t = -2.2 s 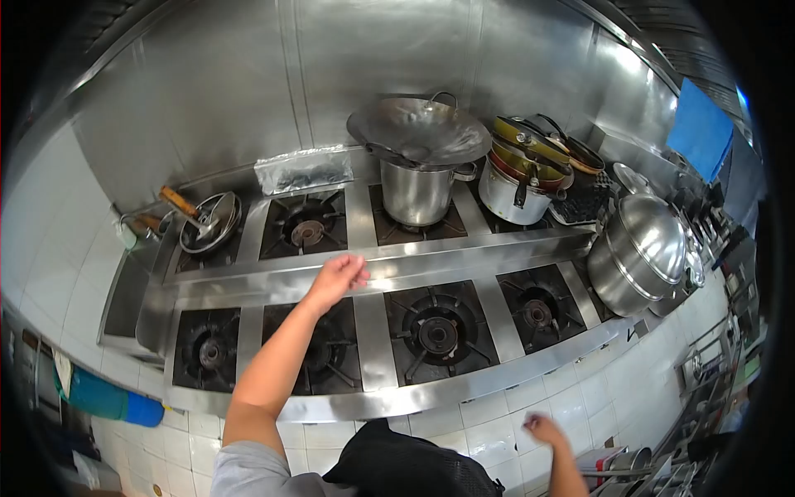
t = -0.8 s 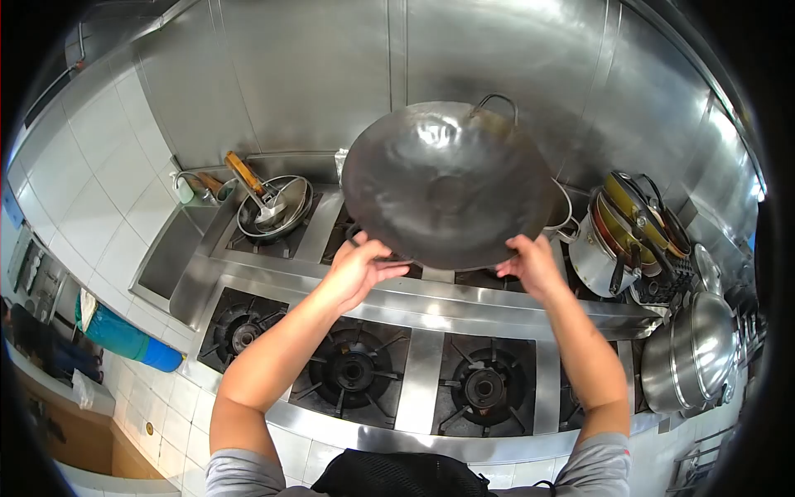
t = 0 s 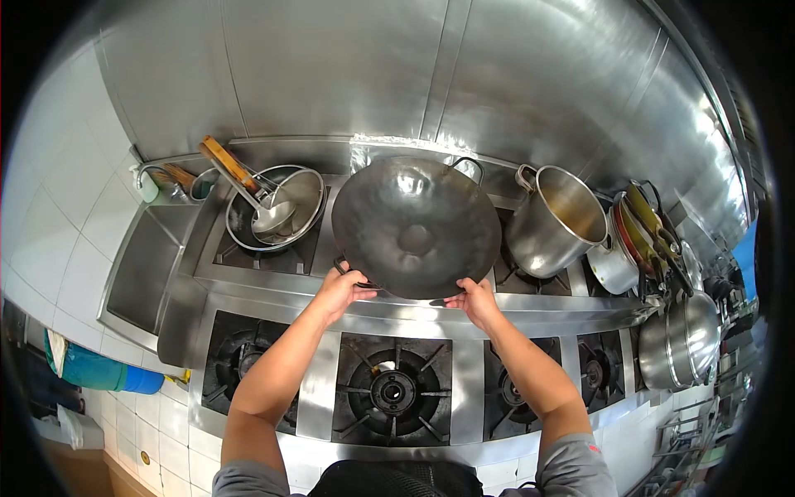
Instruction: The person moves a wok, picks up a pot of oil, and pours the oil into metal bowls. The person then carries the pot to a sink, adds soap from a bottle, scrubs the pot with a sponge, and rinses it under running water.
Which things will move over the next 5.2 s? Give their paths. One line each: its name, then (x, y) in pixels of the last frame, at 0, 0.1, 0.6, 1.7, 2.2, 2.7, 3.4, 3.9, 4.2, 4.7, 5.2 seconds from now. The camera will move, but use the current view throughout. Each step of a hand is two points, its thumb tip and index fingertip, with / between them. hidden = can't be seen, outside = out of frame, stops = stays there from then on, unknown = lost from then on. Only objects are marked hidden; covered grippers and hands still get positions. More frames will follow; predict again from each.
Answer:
steel stockpot with two handles: (555, 224) (555, 224) (555, 224) (521, 212) (524, 215) (523, 216) (538, 228) (539, 270) (536, 284) (557, 372) (566, 481)
left hand: (364, 276)/(368, 264) (364, 271)/(369, 259) (360, 262)/(363, 259) (374, 455)/(366, 457) (385, 468)/(372, 468) (378, 476)/(362, 473) (369, 485)/(370, 487) (513, 384)/(505, 385) (580, 299)/(557, 309) (581, 389)/(572, 394) (595, 479)/(586, 479)
right hand: (461, 277)/(454, 279) (460, 272)/(454, 275) (457, 260)/(447, 274) (608, 214)/(609, 224) (611, 235)/(606, 238) (609, 236)/(604, 237) (612, 247)/(606, 261) (617, 311)/(616, 323) (615, 336)/(613, 347) (619, 426)/(614, 439) outside

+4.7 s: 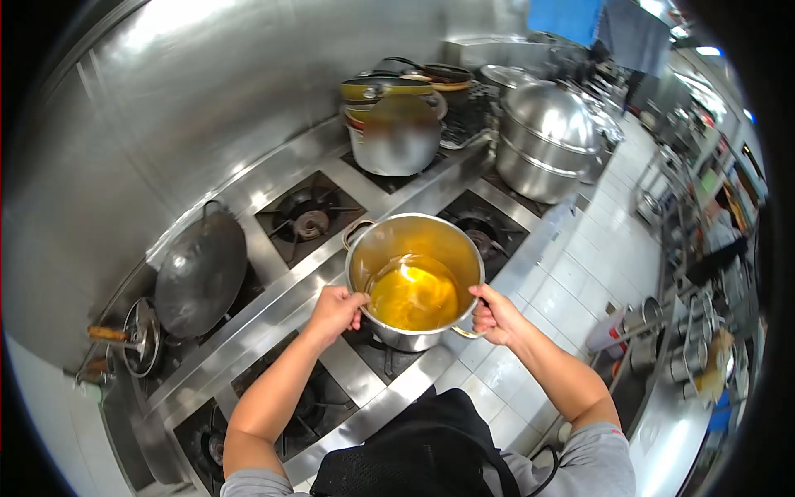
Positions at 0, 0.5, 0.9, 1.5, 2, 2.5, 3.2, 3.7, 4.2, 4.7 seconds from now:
steel stockpot with two handles: (414, 278) (559, 348) (625, 338) (658, 273) (667, 236) (670, 205) (662, 170) (660, 152) (651, 130) (650, 121)
left hand: (365, 293)/(358, 306) (519, 348)/(504, 357) (595, 329)/(587, 334) (642, 256)/(636, 258) (652, 222)/(648, 223) (658, 192)/(655, 192) (652, 164)/(651, 166) (651, 146)/(649, 147) (643, 126)/(642, 126) (643, 117)/(642, 117)
right hand: (473, 285)/(486, 299) (593, 382)/(594, 396) (642, 369)/(642, 383) (669, 305)/(669, 314) (677, 259)/(678, 265) (679, 224)/(680, 228) (673, 182)/(675, 185) (670, 161)/(671, 164) (660, 138)/(662, 141) (658, 129)/(660, 131)

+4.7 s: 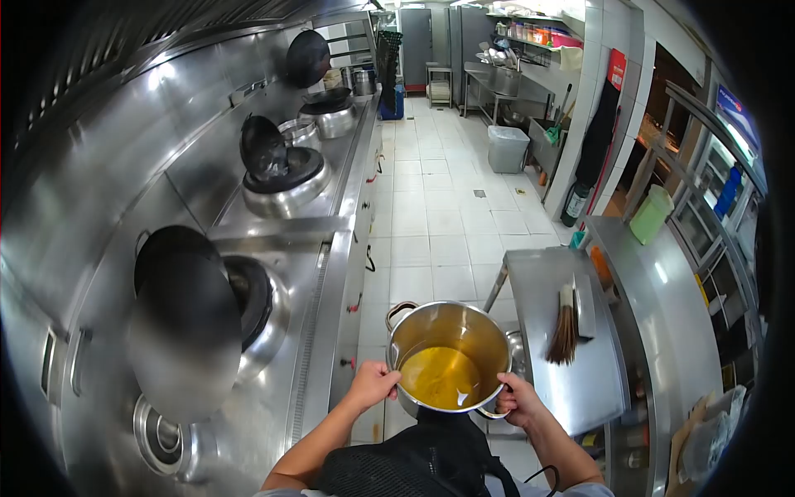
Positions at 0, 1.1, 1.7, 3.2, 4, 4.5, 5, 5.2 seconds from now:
steel stockpot with two handles: (448, 359) (409, 140) (391, 107) (343, 98) (343, 115) stops
left hand: (400, 370)/(394, 380) (386, 144)/(385, 149) (374, 108)/(374, 111) (344, 109)/(346, 109) (340, 120)/(341, 121) stops
right hand: (500, 372)/(510, 384) (434, 141)/(440, 145) (409, 103)/(413, 104) (347, 99)/(351, 100) (369, 72)/(375, 74) (368, 72)/(369, 71) (367, 59)/(368, 59) (366, 54)/(367, 54)

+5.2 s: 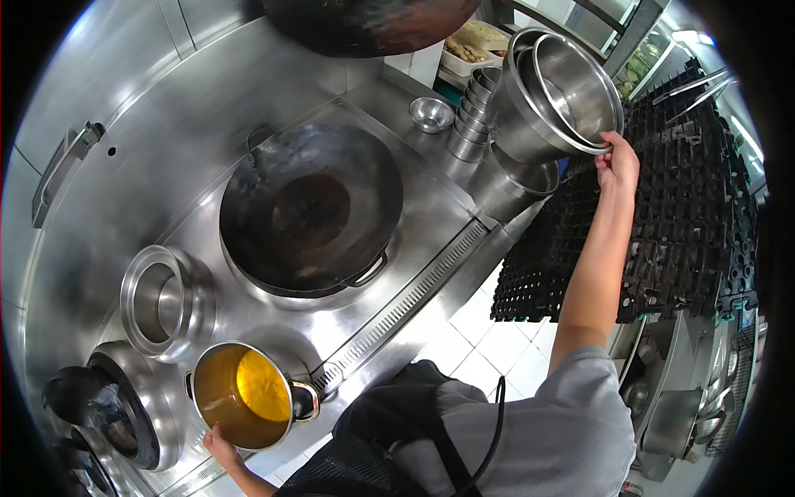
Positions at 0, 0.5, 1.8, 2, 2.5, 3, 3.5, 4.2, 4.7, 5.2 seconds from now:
steel stockpot with two handles: (247, 395) (246, 395) (246, 396) (245, 398) (239, 399) (239, 399) (239, 399) (217, 406) (191, 405) (170, 420)
stack of nested steel bowls: (556, 97) (480, 204) (453, 220) stops
deep steel bowl: (512, 184) (512, 184) (545, 149) (545, 122) (119, 309) (173, 427) (192, 432) stops
left hand: (217, 421)/(221, 420) (216, 420)/(222, 419) (219, 424)/(225, 423) (220, 423)/(225, 422) (220, 465)/(233, 477) outside (220, 486)/(228, 487) (232, 453)/(221, 444) (234, 442)/(202, 425) (221, 451)/(194, 436)
right hand: (603, 128)/(607, 133) (526, 224)/(531, 224) (550, 186)/(553, 178) (568, 174)/(574, 158) (190, 358)/(166, 331) (183, 443)/(179, 434) (221, 431)/(220, 427) (245, 399)/(254, 399) (196, 422)/(206, 422) (164, 446)/(175, 446)

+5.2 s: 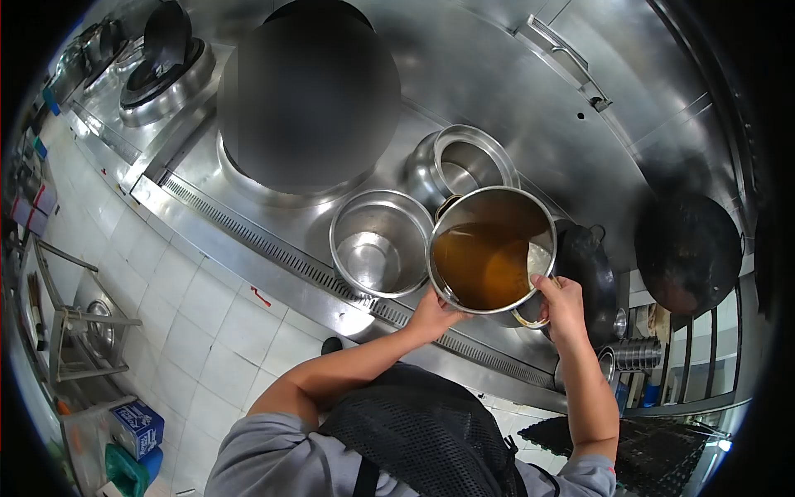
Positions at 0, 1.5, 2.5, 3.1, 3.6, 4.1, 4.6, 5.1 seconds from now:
steel stockpot with two handles: (491, 252) (483, 232) (476, 203) (448, 199) (435, 210) (387, 133) (90, 110) (51, 165)
left hand: (468, 313)/(456, 274) (465, 299)/(461, 287) (401, 359)/(401, 357) (312, 436)/(311, 433) (262, 461)/(267, 464) (196, 459)/(200, 462) (106, 357)/(111, 359) (47, 272)/(52, 271)
right hand: (535, 275)/(541, 289) (504, 247)/(521, 265) (450, 257)/(482, 248) (422, 283)/(448, 271) (400, 288)/(432, 257) (431, 208)/(440, 213) (87, 109)/(91, 113) (51, 152)/(54, 153)

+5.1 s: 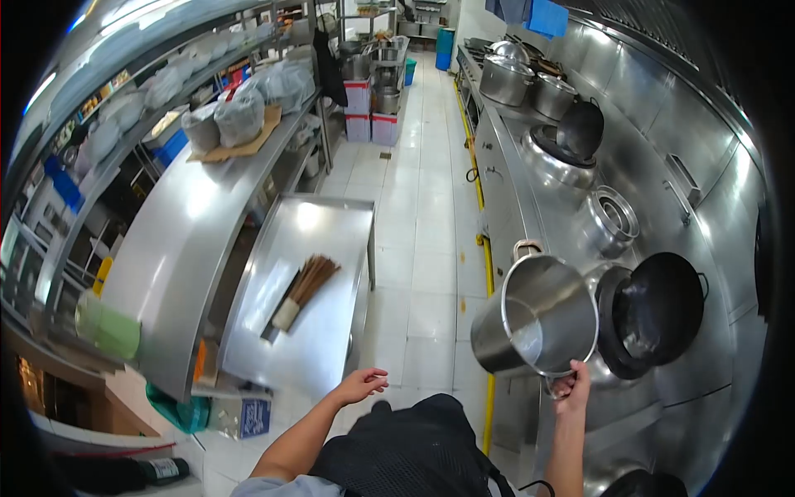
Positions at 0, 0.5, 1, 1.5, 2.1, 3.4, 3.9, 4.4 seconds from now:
steel stockpot with two handles: (538, 318) (495, 207) (465, 133) (460, 104) (446, 77) (453, 53) (449, 46) (444, 37)
left hand: (383, 378)/(386, 373) (391, 230)/(392, 232) (371, 148)/(372, 150) (376, 142)/(373, 146) (384, 121)/(384, 125) (415, 75)/(413, 77) (415, 65)/(414, 66) (416, 60)/(414, 61)
right hand: (576, 358)/(577, 372) (519, 220)/(523, 226) (484, 137)/(488, 140) (472, 109)/(473, 110) (456, 77)/(458, 78) (459, 53)/(460, 54) (455, 47)/(457, 48) (450, 38)/(451, 38)

